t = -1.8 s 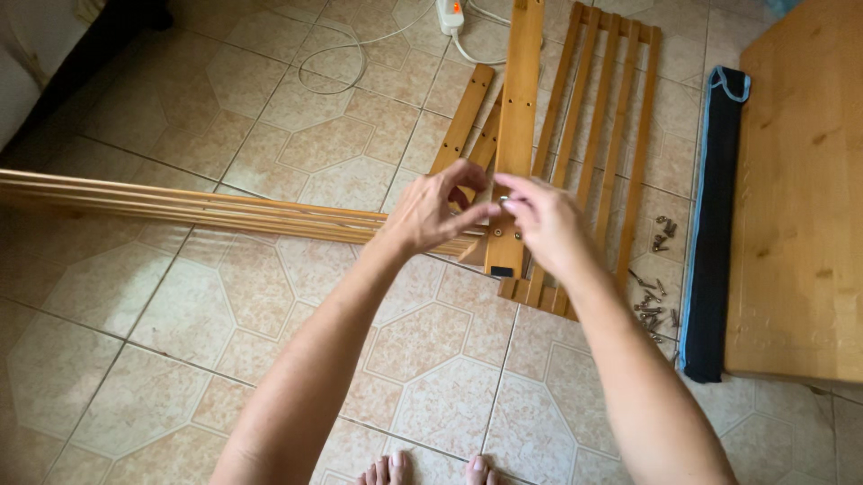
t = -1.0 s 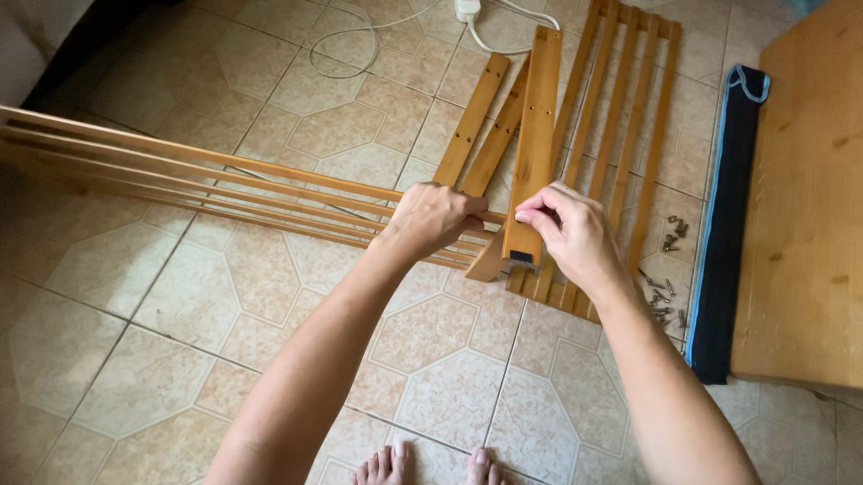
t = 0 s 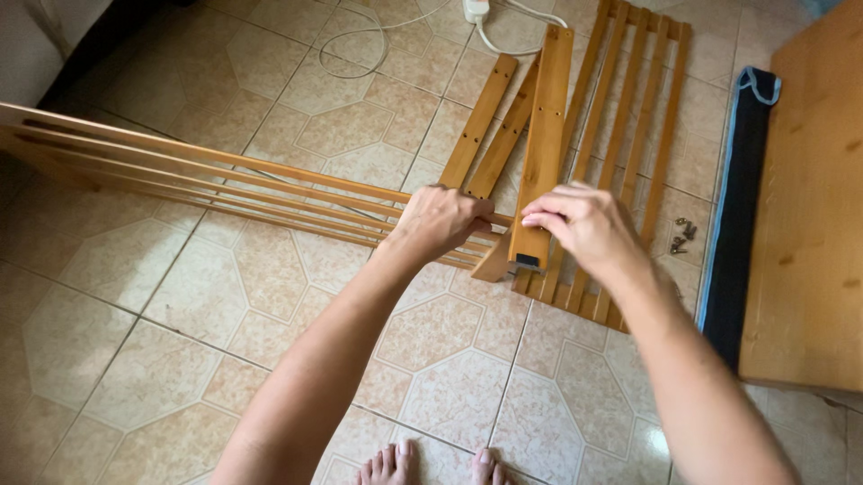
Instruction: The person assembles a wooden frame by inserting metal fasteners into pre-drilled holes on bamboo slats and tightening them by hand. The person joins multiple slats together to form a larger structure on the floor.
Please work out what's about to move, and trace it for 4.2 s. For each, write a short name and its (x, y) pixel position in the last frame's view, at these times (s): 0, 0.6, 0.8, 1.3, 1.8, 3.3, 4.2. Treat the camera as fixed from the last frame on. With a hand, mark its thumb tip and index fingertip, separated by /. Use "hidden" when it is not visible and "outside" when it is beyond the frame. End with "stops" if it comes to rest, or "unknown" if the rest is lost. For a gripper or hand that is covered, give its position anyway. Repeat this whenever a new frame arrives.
slatted bamboo shelf with attached leg: (256, 193) (261, 197) (263, 195) (264, 196) (264, 199) (275, 194) (287, 224)
small metal hex key: hidden (544, 204) (550, 214) (551, 217) (552, 228) hidden hidden
left hand: (488, 223)/(482, 216) (489, 223)/(480, 218) (488, 220)/(479, 215) (488, 220)/(479, 214) (491, 229)/(483, 223) (481, 223)/(481, 221) (488, 194)/(477, 187)
right hand: (526, 216)/(526, 214) (558, 197)/(550, 200) (568, 204)/(561, 206) (567, 218)/(559, 213) (564, 227)/(547, 221) (584, 198)/(589, 198) (583, 182)/(559, 182)

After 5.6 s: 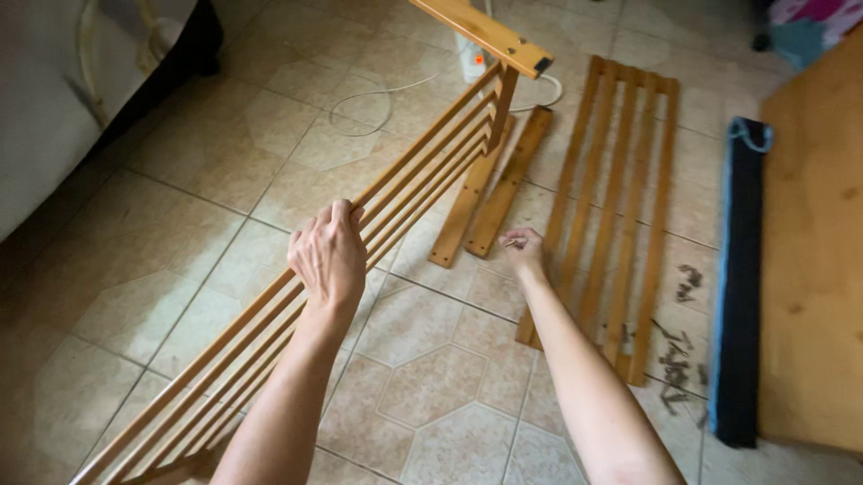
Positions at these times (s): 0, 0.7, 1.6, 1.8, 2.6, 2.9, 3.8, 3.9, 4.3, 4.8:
slatted bamboo shelf with attached leg: (330, 263) (332, 266) (358, 255) (363, 254) (356, 263) (362, 259) (364, 260) (365, 259) (360, 260) (399, 244)
bamboo slat with black end cap: (510, 182) (497, 172) (485, 166) (486, 172) (581, 211) (587, 230) stops
bamboo slat with drilled holes: (471, 193) (471, 193) (471, 193) (471, 193) (471, 193) (471, 193) (471, 193) (471, 193) (481, 179) (587, 145)
left hand: (358, 207)/(349, 216) (357, 198)/(353, 202) (382, 218)/(382, 198) (389, 217)/(392, 196) (369, 250)/(374, 202) (372, 239)/(381, 196) (373, 244)/(381, 196) (376, 245)/(380, 196) (365, 239)/(377, 199) (415, 221)/(426, 181)
right hand: (498, 232)/(507, 231) (487, 239)/(496, 239) (467, 245)/(513, 223) (478, 247)/(516, 230) (559, 274)/(597, 260) (480, 241)/(508, 226) (467, 233)/(499, 212) (441, 245)/(484, 218) (476, 233)/(482, 230) (583, 212)/(560, 191)

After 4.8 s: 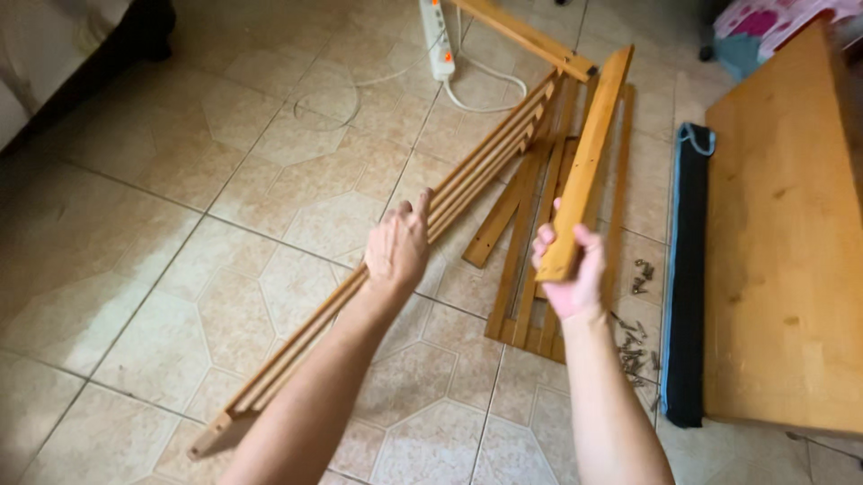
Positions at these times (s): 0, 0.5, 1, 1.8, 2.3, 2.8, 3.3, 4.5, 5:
slatted bamboo shelf with attached leg: (394, 251) (432, 260) (455, 250) (471, 261) (495, 245) (512, 206) (512, 206) (527, 194) (515, 203)
bamboo slat with drilled holes: (587, 162) (465, 183) (461, 143) (448, 155) (419, 206) (403, 276) (384, 299) stops
left hand: (411, 228)/(424, 189) (482, 248)/(447, 225) (446, 225)/(436, 204) (461, 194)/(441, 184) (391, 215)/(391, 216) (377, 270)/(359, 281) (408, 312)/(421, 275) (455, 349)/(448, 291) (476, 359)/(476, 309)
right hand: (577, 226)/(555, 205) (460, 298)/(478, 254) (444, 294)/(451, 275) (450, 291)/(478, 258) (488, 261)/(505, 240) (560, 227)/(517, 239) (517, 235)/(527, 225) (517, 244)/(525, 216) (502, 250)/(518, 223)

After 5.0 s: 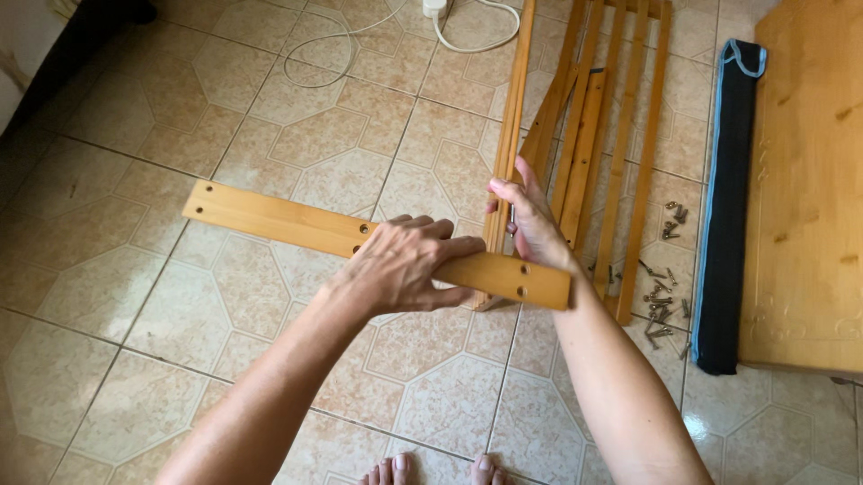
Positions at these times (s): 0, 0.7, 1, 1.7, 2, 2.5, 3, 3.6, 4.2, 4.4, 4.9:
slatted bamboo shelf with attached leg: (510, 135) (517, 134) (518, 121) (508, 115) (522, 113) (523, 124) (530, 122) (534, 126) (537, 135) (538, 141) (534, 132)
bamboo slat with drilled holes: (374, 244) (389, 242) (380, 225) (399, 216) (411, 203) (400, 239) (380, 236) (384, 251) (374, 249) stops
small metal hex key: (512, 220) (518, 226) (518, 229) (530, 233) hidden hidden hidden hidden hidden hidden hidden
dark metal screw: hidden hidden hidden hidden hidden hidden hidden hidden hidden (645, 327) (641, 306)
left hand: (474, 300)/(471, 250) (500, 249)/(488, 244) (518, 252)/(472, 251) (511, 218)/(492, 222) (518, 224)/(502, 226) (534, 224)/(522, 223) (533, 311)/(542, 228) (535, 308)/(525, 254) (536, 304)/(526, 259) (536, 303)/(521, 262) (536, 303)/(517, 259)
right hand: (497, 187)/(515, 158) (502, 183)/(515, 157) (507, 185)/(522, 166) (528, 181)/(515, 177) (544, 290)/(537, 258) (542, 282)/(535, 234) (543, 280)/(533, 234) (546, 280)/(539, 238) (629, 282)/(634, 276) (646, 331)/(652, 324) (642, 300)/(646, 297)

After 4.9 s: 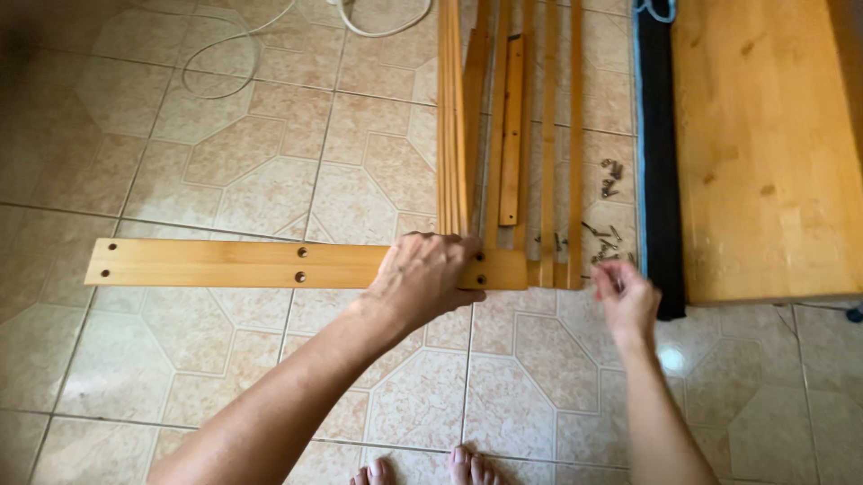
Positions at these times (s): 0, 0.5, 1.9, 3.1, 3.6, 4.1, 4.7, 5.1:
slatted bamboo shelf with attached leg: (452, 121) (441, 118) (439, 124) (434, 123) (433, 119) (439, 117) (450, 114) (445, 112)
small metal hex key: hidden hidden hidden (533, 231) hidden hidden hidden (501, 226)
dark metal screw: (595, 275) (463, 240) (463, 244) (457, 241) stops
left hand: (484, 296)/(460, 253) (475, 294)/(461, 254) (473, 296)/(460, 254) (461, 291)/(459, 237) (467, 286)/(461, 233) (473, 291)/(460, 237) (468, 283)/(453, 241) (467, 284)/(463, 239)
right hand: (595, 269)/(599, 265) (486, 261)/(483, 249) (476, 268)/(484, 253) (531, 244)/(514, 208) (549, 241)/(527, 216) (458, 295)/(464, 268) (512, 273)/(493, 245) (513, 230)/(507, 213)

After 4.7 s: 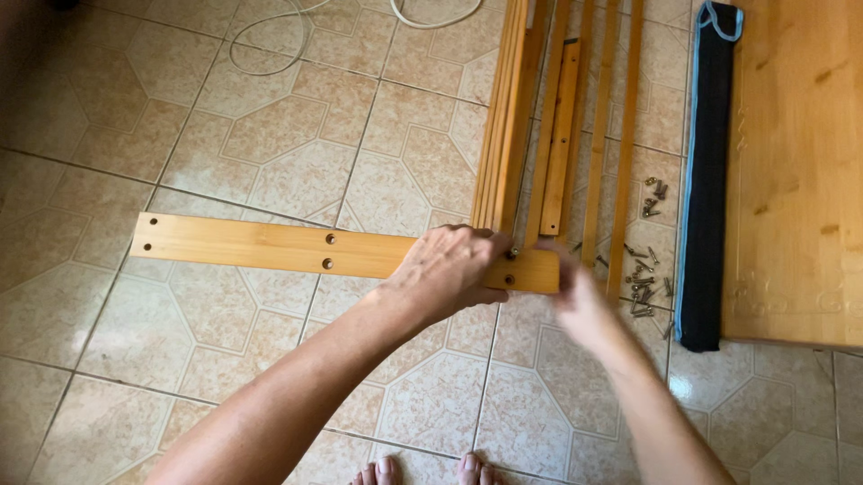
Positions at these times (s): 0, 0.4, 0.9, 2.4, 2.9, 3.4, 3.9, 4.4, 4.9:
small metal hex key: hidden (549, 243) (522, 247) (520, 247) (517, 248) (515, 250) (525, 246) stops
right hand: (544, 290)/(527, 260) (562, 249)/(557, 231) (533, 248)/(530, 242) (536, 245)/(525, 243) (524, 244)/(524, 246) (527, 249)/(523, 252) (537, 245)/(530, 241) (548, 248)/(532, 247) (546, 247)/(528, 243)

